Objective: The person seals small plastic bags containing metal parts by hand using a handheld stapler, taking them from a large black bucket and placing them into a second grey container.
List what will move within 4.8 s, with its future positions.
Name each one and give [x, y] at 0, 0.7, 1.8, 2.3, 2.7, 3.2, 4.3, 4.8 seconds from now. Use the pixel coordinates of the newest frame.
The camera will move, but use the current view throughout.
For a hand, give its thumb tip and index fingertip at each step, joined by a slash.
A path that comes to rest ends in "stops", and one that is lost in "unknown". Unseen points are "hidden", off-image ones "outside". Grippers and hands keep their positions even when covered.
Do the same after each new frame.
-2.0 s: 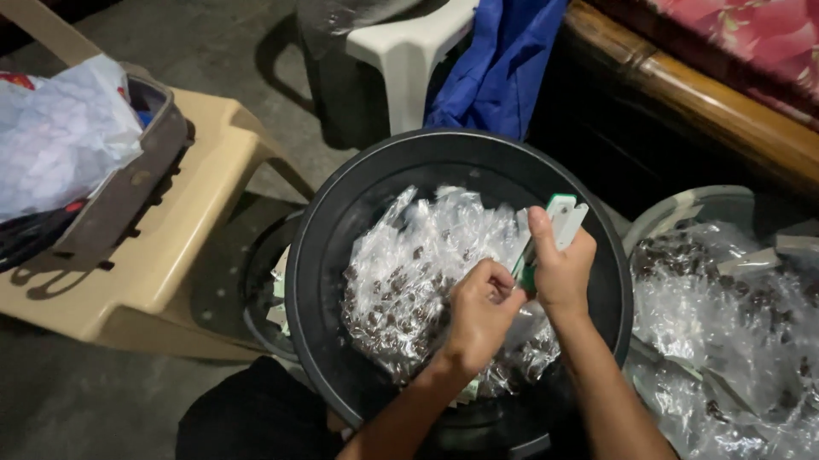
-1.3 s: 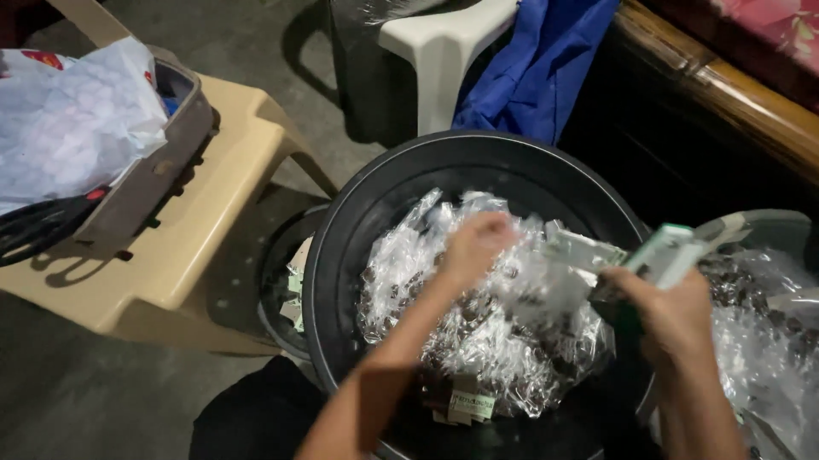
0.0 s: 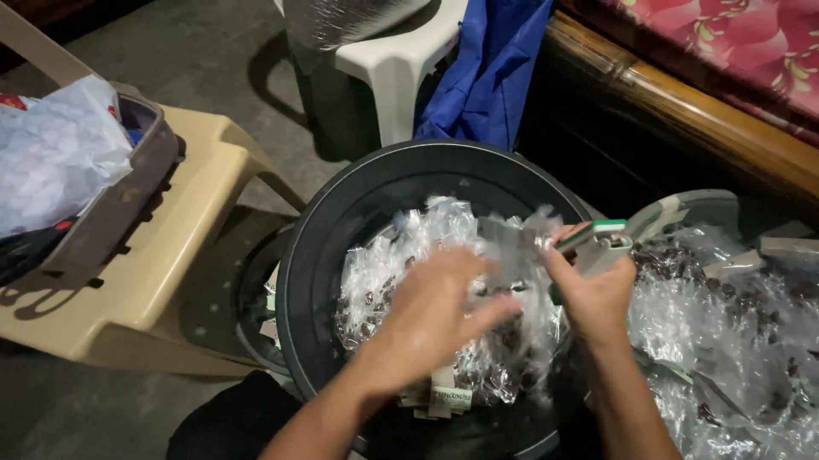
green and white stapler: [592, 245] [585, 258] [566, 242] [577, 241] [551, 239] [551, 259] stops
bunch of small clear bags with paper label: [520, 262] [509, 287] [510, 302] [514, 301] [508, 310] [491, 275] [478, 268] [496, 303]
left hand: [517, 309]/[499, 273] [518, 270]/[524, 252] [502, 284]/[490, 279] [502, 288]/[493, 282] [511, 290]/[501, 282] [478, 251]/[453, 241] [454, 224]/[462, 205] [486, 295]/[476, 214]
right hand: [536, 253]/[555, 245] [525, 260]/[553, 249] [542, 225]/[545, 242] [576, 212]/[558, 233] [538, 220]/[540, 241] [515, 271]/[527, 257] [508, 265]/[529, 255] [511, 276]/[531, 257]

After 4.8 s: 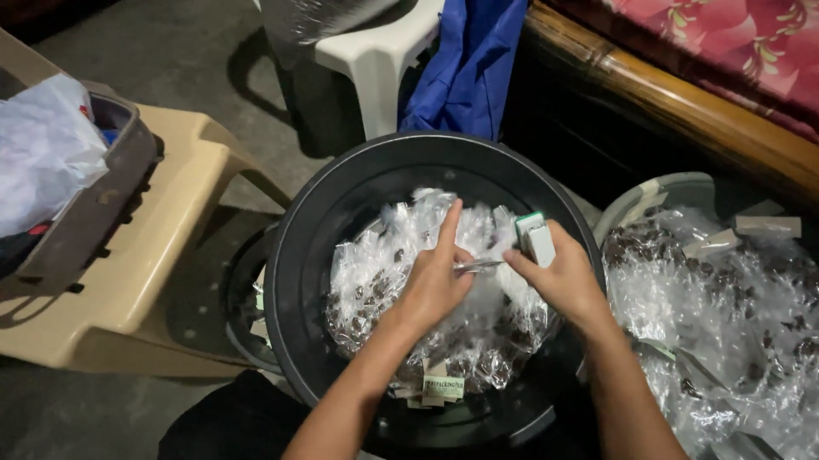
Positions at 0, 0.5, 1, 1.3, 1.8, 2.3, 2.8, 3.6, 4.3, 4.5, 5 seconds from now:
green and white stapler: [535, 240] [641, 227] [772, 334] outside [739, 317] [496, 239] [605, 224] [550, 231] [562, 242] [542, 249] [557, 247]
bunch of small clear bags with paper label: [484, 291] [547, 305] outside outside hidden hidden hidden hidden hidden hidden hidden
bunch of small clear bags with paper label: hidden hidden hidden hidden hidden [443, 244] [542, 202] [487, 224] [486, 260] [478, 261] [488, 278]
left hand: [474, 284]/[461, 204] [498, 374]/[502, 349] [451, 370]/[457, 354] [417, 352]/[418, 352] [436, 363]/[443, 361] [437, 261]/[434, 262] [392, 185]/[392, 197] [418, 193]/[418, 189] [475, 267]/[469, 205] [483, 227]/[489, 222] [486, 254]/[504, 237]
right hand: [498, 264]/[517, 245] [604, 257]/[624, 233] outside [813, 402]/outside [695, 310]/[704, 306] [462, 264]/[479, 241] [557, 217]/[586, 212] [504, 245]/[524, 231] [509, 248]/[533, 238] [499, 265]/[518, 248] [502, 256]/[528, 245]

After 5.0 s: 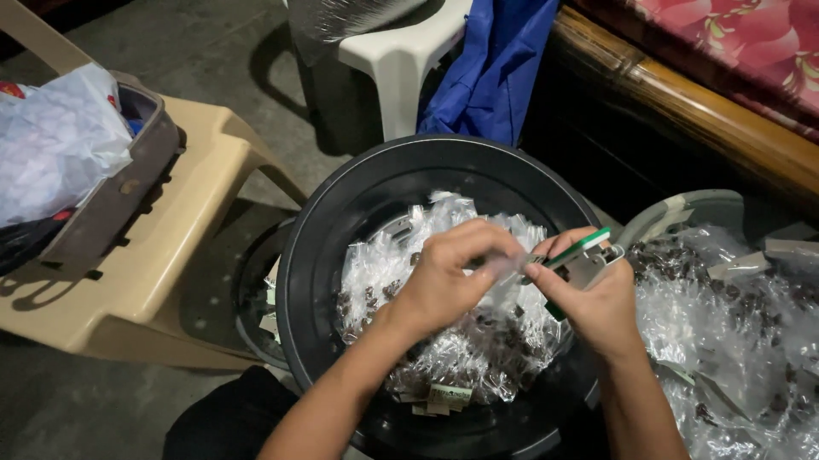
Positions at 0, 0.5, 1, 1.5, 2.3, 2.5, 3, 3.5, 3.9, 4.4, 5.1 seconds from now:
green and white stapler: [581, 259] [613, 245] [575, 240] [622, 235] [632, 237] [572, 246] [611, 253] [619, 244] [580, 234] [590, 244] [646, 240]
bunch of small clear bags with paper label: [507, 287] [511, 283] [530, 311] [543, 266] [551, 258] [520, 255] [534, 262] [535, 282] [537, 308] [527, 269] [549, 244]
left hand: [506, 263]/[527, 247] [502, 262]/[494, 234] [534, 292]/[528, 281] [554, 244]/[561, 223] [475, 220]/[473, 231] [497, 220]/[491, 222] [540, 262]/[524, 219] [524, 263]/[530, 245] [539, 284]/[539, 272] [508, 244]/[504, 228] [451, 274]/[454, 285]
right hand: [522, 266]/[550, 256] [606, 224]/[606, 217] [562, 213]/[561, 233] [578, 232]/[593, 222] [580, 244]/[607, 231] [538, 262]/[560, 242] [550, 254]/[577, 246] [571, 234]/[597, 236] [563, 211]/[567, 238] [548, 246]/[574, 235] [596, 237]/[626, 227]

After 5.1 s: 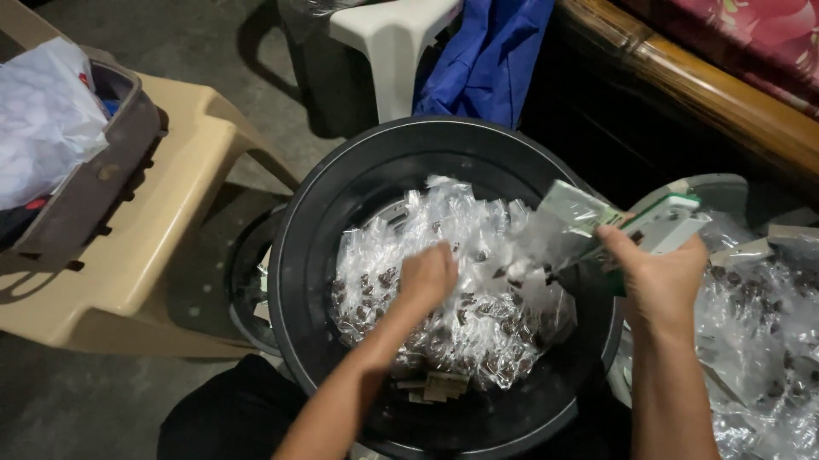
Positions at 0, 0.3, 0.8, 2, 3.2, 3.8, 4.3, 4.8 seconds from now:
green and white stapler: [653, 230] [572, 239] [608, 245] [591, 226] [612, 223] [532, 253] [528, 246] [548, 263]
bunch of small clear bags with paper label: [550, 234] [502, 260] [518, 248] [532, 300] [503, 274] [496, 269] [479, 275] [478, 230]
left hand: [448, 263]/[451, 274] [484, 201]/[475, 199] [534, 250]/[504, 178] [540, 280]/[534, 263] [482, 261]/[469, 248] [491, 278]/[486, 238] [454, 259]/[460, 262] [506, 284]/[486, 192]
right hand: [600, 227]/[631, 217] [525, 254]/[552, 237] [540, 237]/[576, 231] [575, 198]/[576, 225] [561, 213]/[583, 224] [499, 262]/[517, 253] [505, 260]/[517, 249] [504, 265]/[525, 256]

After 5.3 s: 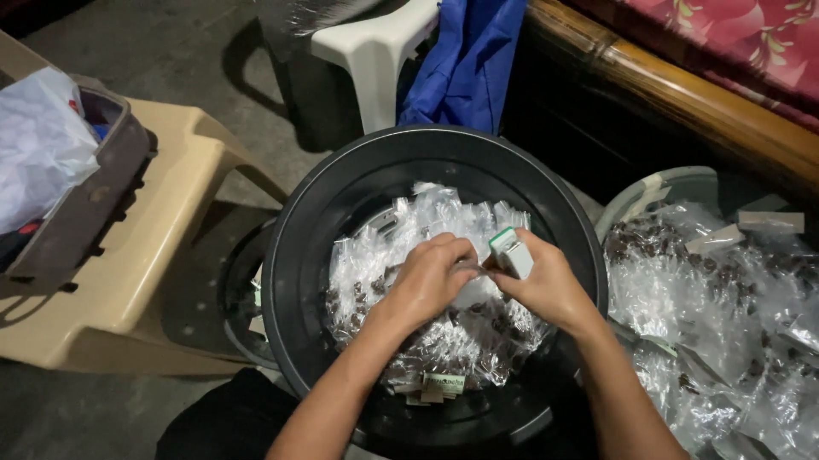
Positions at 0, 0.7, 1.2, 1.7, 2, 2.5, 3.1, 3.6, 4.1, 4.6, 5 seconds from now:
green and white stapler: [509, 253] [616, 226] [816, 274] [737, 302] [689, 319] [523, 237] [602, 222] [580, 223] [540, 238] [557, 241] [581, 223]
bunch of small clear bags with paper label: [476, 287] [533, 253] [783, 222] hidden hidden hidden hidden hidden hidden hidden hidden
bunch of small clear bags with paper label: hidden hidden hidden hidden hidden [476, 221] [541, 208] [514, 214] [492, 227] [501, 259] [498, 265]
left hand: [473, 282]/[472, 268] [417, 366]/[430, 366] [412, 385]/[426, 367] [431, 367]/[433, 365] [447, 374]/[439, 377] [470, 242]/[473, 228] [423, 226]/[415, 229] [435, 202]/[416, 212] [494, 226]/[468, 219] [498, 249]/[512, 236] [483, 249]/[486, 226]
right hand: [487, 276]/[494, 256] [604, 249]/[619, 220] [802, 292]/outside [726, 390]/[738, 358] [666, 318]/[669, 292] [488, 238]/[505, 229] [557, 222]/[585, 210] [537, 229]/[558, 222] [506, 244]/[523, 232] [501, 253]/[525, 239] [583, 207]/[575, 196]

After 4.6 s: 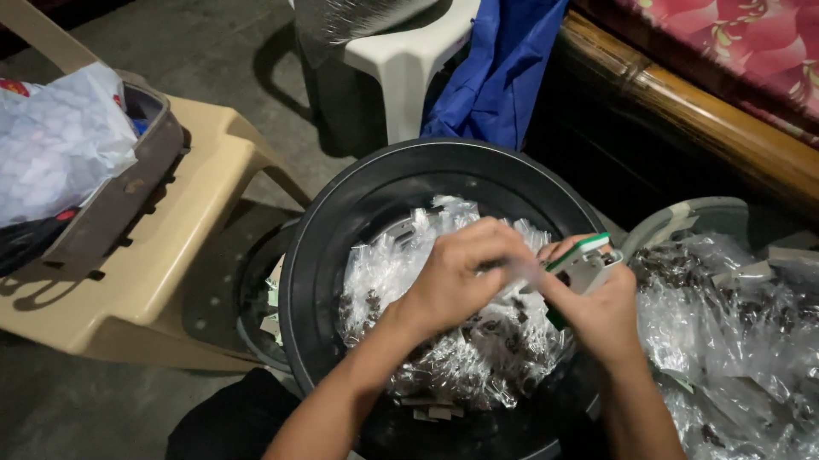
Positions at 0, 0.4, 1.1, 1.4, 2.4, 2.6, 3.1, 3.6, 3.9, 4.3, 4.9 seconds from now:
green and white stapler: [584, 264] [607, 247] [563, 239] [575, 240] [661, 245] [625, 240] [581, 246] [590, 247] [593, 254] [595, 256] [615, 253]
bunch of small clear bags with paper label: [525, 279] [521, 284] [525, 307] [515, 300] [565, 245] [550, 248] [527, 259] [524, 252] [516, 260] [520, 282] [518, 297]
left hand: [523, 268]/[540, 256] [507, 267]/[511, 243] [524, 289]/[520, 282] [515, 290]/[509, 279] [452, 206]/[452, 207] [453, 194]/[455, 190] [484, 199]/[482, 195] [513, 291]/[511, 248] [497, 258]/[497, 223] [514, 262]/[535, 250] [518, 285]/[517, 267]
right hand: [525, 271]/[550, 260] [611, 231]/[602, 219] [547, 218]/[548, 239] [563, 215]/[562, 232] [607, 237]/[632, 233] [584, 242]/[609, 233] [553, 254]/[575, 243] [545, 247]/[564, 240] [540, 255]/[565, 246] [541, 267]/[565, 251] [580, 230]/[584, 234]

